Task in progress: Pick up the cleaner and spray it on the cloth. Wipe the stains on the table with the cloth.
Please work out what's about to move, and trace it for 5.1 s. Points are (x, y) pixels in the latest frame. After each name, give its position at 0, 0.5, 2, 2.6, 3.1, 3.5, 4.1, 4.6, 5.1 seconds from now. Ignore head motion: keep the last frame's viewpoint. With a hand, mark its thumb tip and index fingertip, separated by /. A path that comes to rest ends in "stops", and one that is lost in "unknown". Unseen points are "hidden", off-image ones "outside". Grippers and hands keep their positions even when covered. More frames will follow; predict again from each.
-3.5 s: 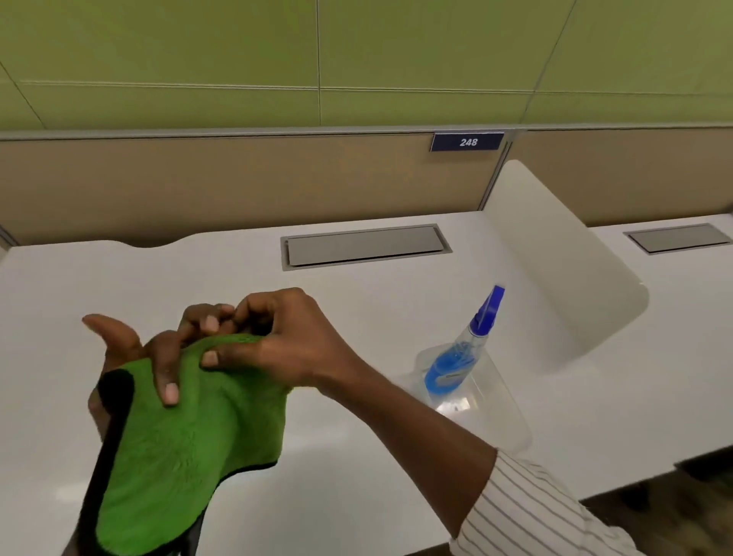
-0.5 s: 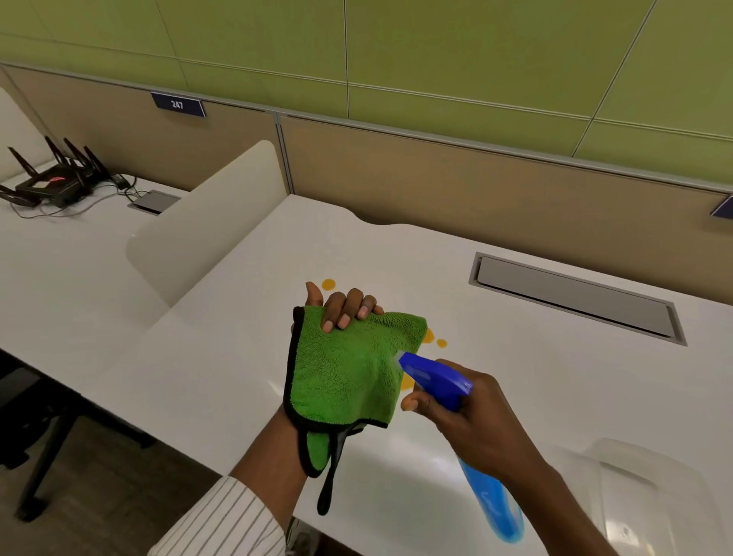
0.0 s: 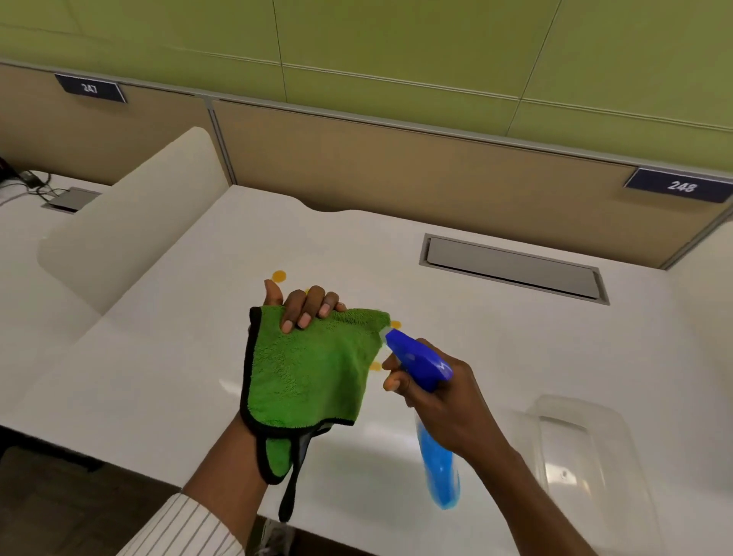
green cloth with black trim: hidden (319, 398) (300, 421) (390, 412) (398, 386) (353, 391) (359, 381) (382, 365) (393, 321)
blue cleaner spray bottle: (431, 418) (501, 355) stops
right hand: (383, 368)/(389, 363) (499, 331)/(500, 319) (318, 418)/(326, 400) (373, 446)/(380, 417) (364, 398)/(373, 366) (320, 420)/(320, 382) (329, 410)/(330, 373) (352, 392)/(354, 357) (367, 338)/(368, 316)

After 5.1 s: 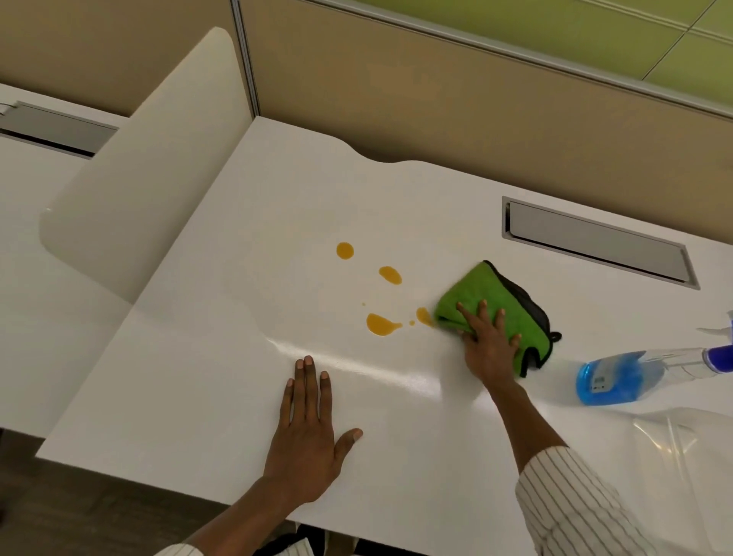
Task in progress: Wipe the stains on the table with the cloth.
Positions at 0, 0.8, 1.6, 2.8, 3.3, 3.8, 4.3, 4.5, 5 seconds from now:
green cloth with black trim: (496, 315) (452, 328) (428, 337) (420, 280) (374, 286) (381, 277) (406, 244) (436, 282) (366, 288)
right hand: (463, 332)/(459, 306) (434, 366)/(417, 332) (413, 380)/(392, 348) (399, 307)/(384, 279) (359, 322)/(340, 290) (350, 300)/(343, 271) (378, 264)/(369, 238) (405, 302)/(400, 271) (350, 322)/(332, 288)

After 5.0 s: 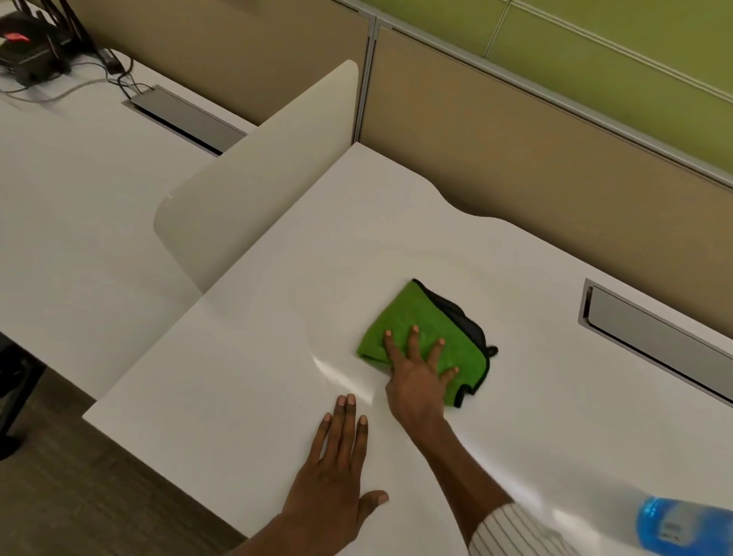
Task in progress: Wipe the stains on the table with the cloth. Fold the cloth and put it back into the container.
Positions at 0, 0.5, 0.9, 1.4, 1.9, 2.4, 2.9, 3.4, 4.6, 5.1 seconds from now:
green cloth with black trim: (426, 340) (521, 325) (544, 411) (407, 338) (422, 301) (545, 386) (444, 380) (537, 467) (452, 541) outside
left hand: (381, 490)/(353, 420) (381, 487)/(354, 418) (381, 486)/(357, 417) (381, 482)/(355, 417) (381, 482)/(356, 415) (382, 483)/(356, 417) (382, 483)/(357, 417) (381, 482)/(356, 416) (406, 495)/(424, 464) (398, 463)/(418, 463)
right hand: (401, 371)/(391, 330) (490, 346)/(481, 311) (495, 422)/(503, 383) (373, 371)/(367, 335) (392, 328)/(381, 301) (498, 398)/(505, 365) (406, 414)/(400, 375) (488, 495)/(492, 444) outside/(513, 522) outside

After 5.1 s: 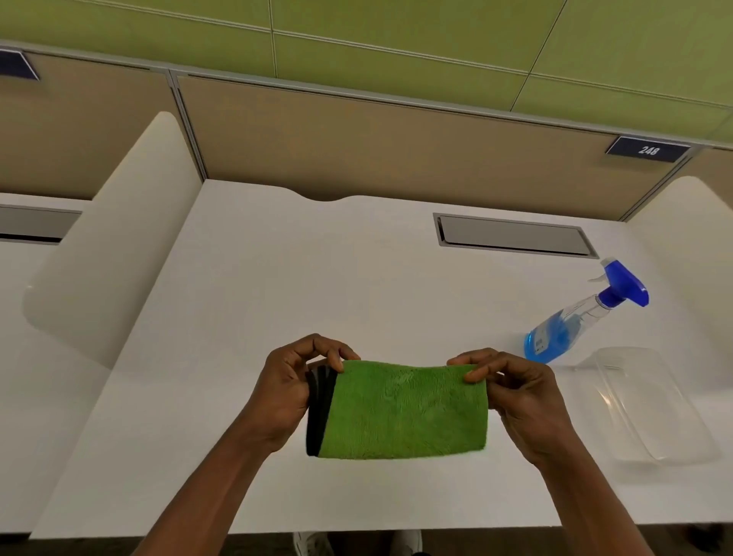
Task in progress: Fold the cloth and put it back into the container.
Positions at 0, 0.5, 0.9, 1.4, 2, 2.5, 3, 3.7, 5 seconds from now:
green cloth with black trim: (399, 409) (448, 418) (559, 423) (670, 413) (659, 421) (645, 425) stops
blue cleaner spray bottle: (580, 315) (580, 315) (580, 315) (580, 315) (580, 315) (580, 315) (580, 315) (576, 314) (665, 356)
left hand: (328, 383)/(338, 372) (378, 402)/(398, 399) (490, 383)/(515, 393) (643, 408)/(622, 388) (651, 418)/(627, 408) (652, 423)/(615, 405) (650, 419)/(619, 427) (650, 425)/(623, 439) (647, 427)/(628, 436)
right hand: (473, 389)/(470, 383) (521, 405)/(511, 401) (640, 411)/(623, 410) outside (691, 411)/(700, 392) (691, 444)/(678, 426) (667, 417)/(668, 413) (575, 334)/(580, 299) (658, 357)/(678, 346)

